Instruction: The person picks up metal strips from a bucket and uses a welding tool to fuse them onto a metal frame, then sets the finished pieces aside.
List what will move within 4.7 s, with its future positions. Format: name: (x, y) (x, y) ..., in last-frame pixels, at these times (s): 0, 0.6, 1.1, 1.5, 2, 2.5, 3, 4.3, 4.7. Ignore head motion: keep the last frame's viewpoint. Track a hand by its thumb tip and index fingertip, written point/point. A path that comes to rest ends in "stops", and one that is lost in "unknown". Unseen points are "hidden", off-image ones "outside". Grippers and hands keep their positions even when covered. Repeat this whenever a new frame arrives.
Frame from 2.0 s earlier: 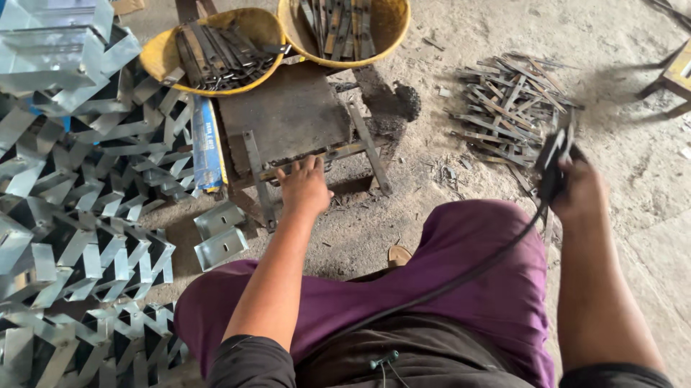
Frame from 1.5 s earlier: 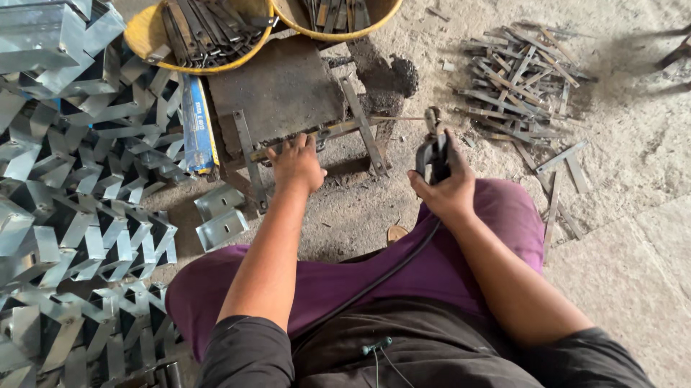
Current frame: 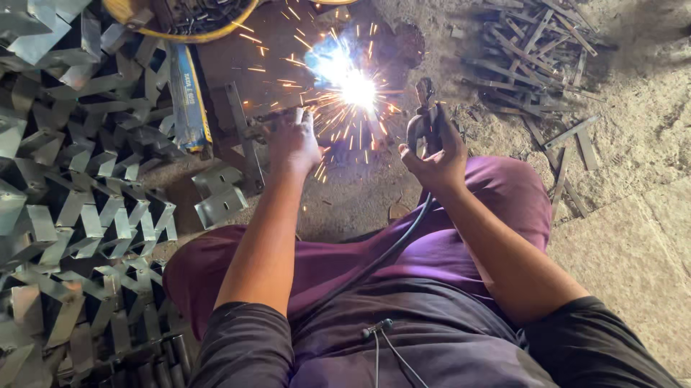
black welding electrode holder: (428, 121) (424, 127) (418, 131) (420, 130) (420, 128) (372, 124) (235, 202) (229, 196) (228, 194)
left hand: (324, 150)/(305, 108) (322, 153)/(306, 111) (319, 152)/(304, 111) (319, 152)/(304, 111) (319, 150)/(304, 110) (314, 146)/(305, 111) (307, 149)/(294, 127) (321, 138)/(306, 108) (321, 140)/(307, 107)
right hand: (404, 146)/(420, 122) (401, 151)/(430, 109) (398, 159)/(429, 112) (398, 158)/(429, 110) (399, 156)/(421, 115) (371, 143)/(371, 118) (254, 209)/(232, 191) (245, 206)/(234, 191) (244, 205)/(224, 186)

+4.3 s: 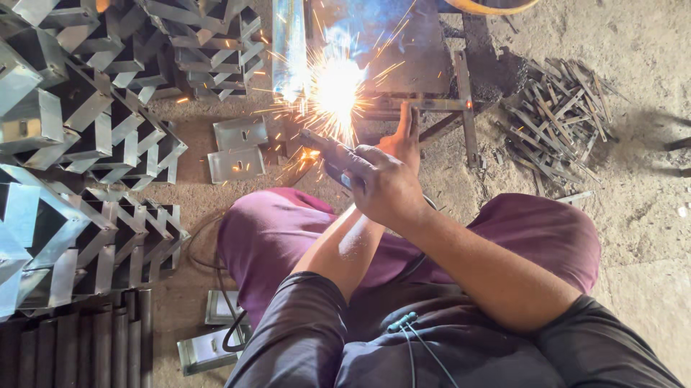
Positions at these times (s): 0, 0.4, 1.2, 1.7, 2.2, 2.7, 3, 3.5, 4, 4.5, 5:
black welding electrode holder: (337, 160) (338, 157) (337, 159) (561, 135) (541, 171) (504, 132) (466, 133) (493, 140) (461, 141) (469, 141) (459, 144)
H-shaped metal strip assembly: (404, 105) (402, 105) (405, 105) (396, 106) (385, 108) (397, 52) (379, 47) (365, 45) (375, 40) (369, 40) (368, 38)
left hand: (407, 139)/(405, 106) (404, 141)/(409, 106) (403, 139)/(403, 112) (405, 136)/(402, 111) (395, 109)/(393, 112) (407, 62)/(408, 52) (388, 59)/(387, 46) (375, 58)/(374, 46) (384, 57)/(384, 45) (378, 54)/(376, 43) (375, 51)/(373, 38)
right hand: (350, 175)/(345, 156) (349, 174)/(338, 148) (350, 169)/(340, 146) (590, 129)/(551, 118) (575, 161)/(548, 157) (479, 149)/(512, 122) (447, 165)/(482, 123) (478, 171)/(504, 133) (449, 178)/(472, 131) (466, 153)/(462, 136) (442, 177)/(465, 131)

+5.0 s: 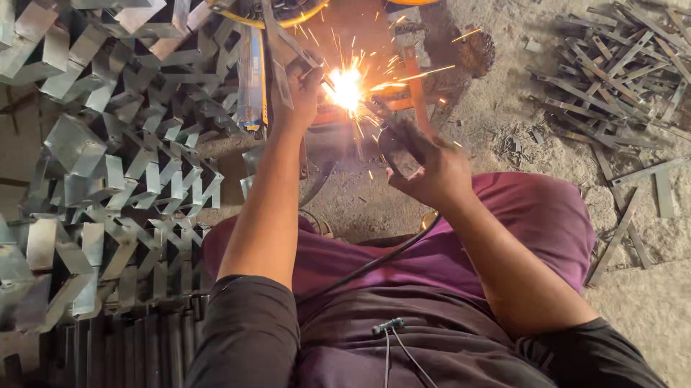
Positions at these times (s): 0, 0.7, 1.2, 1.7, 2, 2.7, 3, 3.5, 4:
black welding electrode holder: (397, 138) (401, 132) (399, 134) (398, 133) (398, 134) (468, 115) (483, 111) (413, 134) (406, 132)
H-shaped metal strip assembly: (308, 60) (309, 56) (308, 54) (308, 52) (307, 52) (306, 67) (321, 39) (301, 83) (307, 71)
left hand: (318, 69)/(315, 57) (322, 71)/(317, 60) (325, 70)/(320, 62) (324, 67)/(317, 60) (325, 67)/(320, 61) (322, 79)/(317, 72) (312, 72)/(323, 58) (323, 90)/(315, 95) (330, 85)/(325, 87)
right hand: (390, 175)/(397, 123) (393, 178)/(411, 117) (390, 177)/(411, 121) (388, 179)/(410, 120) (387, 175)/(409, 120) (471, 107)/(463, 109) (500, 102)/(481, 106) (402, 171)/(427, 126) (396, 166)/(417, 123)

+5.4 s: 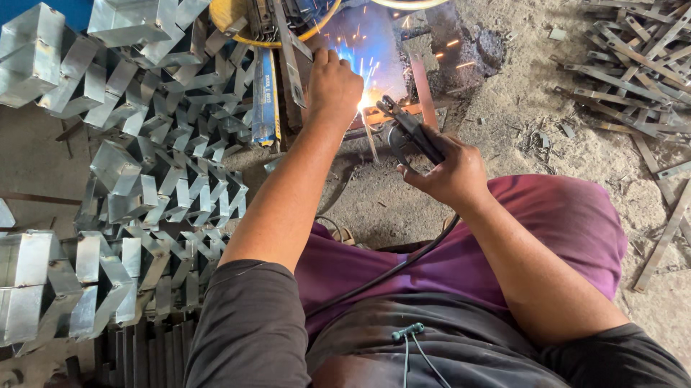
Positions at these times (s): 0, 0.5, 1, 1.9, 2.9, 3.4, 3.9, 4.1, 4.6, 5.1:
black welding electrode holder: (412, 133) (413, 133) (411, 133) outside outside hidden hidden hidden hidden outside
H-shaped metal strip assembly: (322, 67) (324, 67) (324, 66) (323, 97) hidden hidden hidden hidden hidden hidden
left hand: (342, 87)/(341, 85) (341, 88)/(343, 86) (319, 89)/(336, 82) (338, 111)/(347, 97) (420, 179)/(419, 163) (439, 176)/(441, 165) (442, 190)/(451, 172) (439, 186)/(446, 166) (430, 179)/(439, 165) (395, 132)/(415, 131)
right hand: (403, 170)/(424, 125) (402, 169)/(420, 131) (401, 168)/(407, 118) outside/(682, 191) (688, 219)/(687, 242) (416, 103)/(427, 91) (318, 21)/outside (325, 10)/outside outside (436, 168)/(441, 142)

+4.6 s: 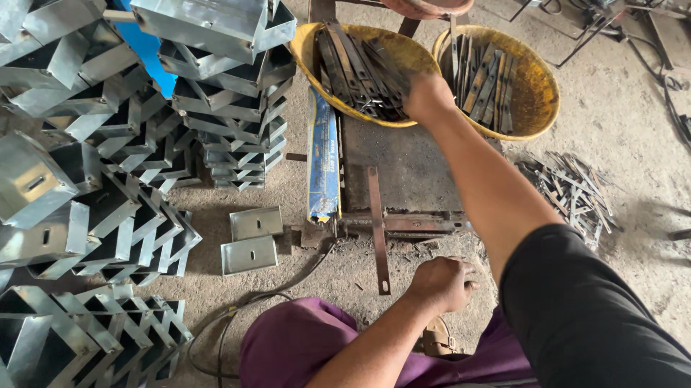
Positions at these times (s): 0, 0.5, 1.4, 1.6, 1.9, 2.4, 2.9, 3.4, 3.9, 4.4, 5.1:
flat metal strip with holes: hidden (426, 212) (349, 206) (352, 208) (354, 208) (354, 208) (354, 209) (352, 213) (368, 215) (362, 213) (359, 213)
flat metal strip with holes: hidden (446, 245) (493, 251) (480, 241) (467, 237) (456, 240) (454, 240) (467, 234) (462, 235) (461, 236) (501, 209)
left hand: (473, 287)/(472, 273) (438, 233)/(443, 233) (368, 233)/(347, 211) (371, 230)/(358, 210) (372, 232)/(361, 212) (373, 235)/(359, 211) (373, 235)/(358, 210) (377, 225)/(344, 206) (401, 275)/(368, 270) (393, 278)/(366, 268) (370, 222)/(347, 222)
right hand: (404, 93)/(408, 83) (473, 276)/(469, 252) (486, 298)/(471, 271) (482, 285)/(470, 263) (470, 285)/(461, 261) (461, 287)/(455, 262) (460, 287)/(454, 264) (471, 280)/(465, 255) (466, 281)/(462, 255) (465, 282)/(461, 256) (502, 248)/(503, 235)

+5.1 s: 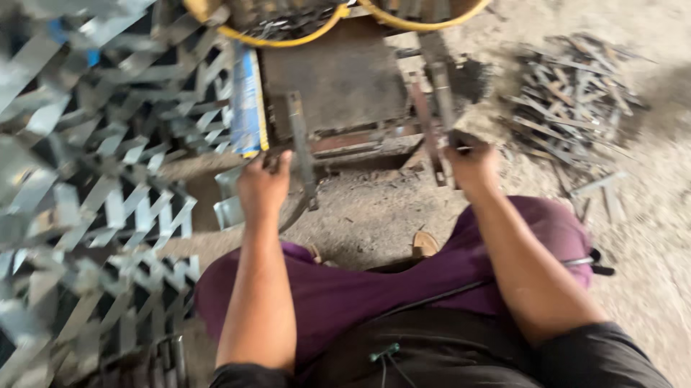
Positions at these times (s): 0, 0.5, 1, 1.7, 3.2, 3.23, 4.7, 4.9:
flat metal strip with holes: (444, 108) (422, 122) (421, 121) (432, 120) (449, 126) (451, 127) (463, 123) (463, 123)
left hand: (290, 152)/(273, 157) (289, 154)/(276, 163) (288, 155)/(275, 163) (279, 156)/(266, 165) (461, 50)/(445, 46) (465, 43)/(447, 41) (348, 205)/(337, 209) (385, 227)/(378, 192)
right hand: (447, 151)/(453, 136) (423, 152)/(432, 136) (422, 153)/(430, 136) (437, 172)/(457, 181) (440, 172)/(450, 164) (441, 172)/(450, 164) (417, 204)/(429, 204) (410, 214)/(419, 212)

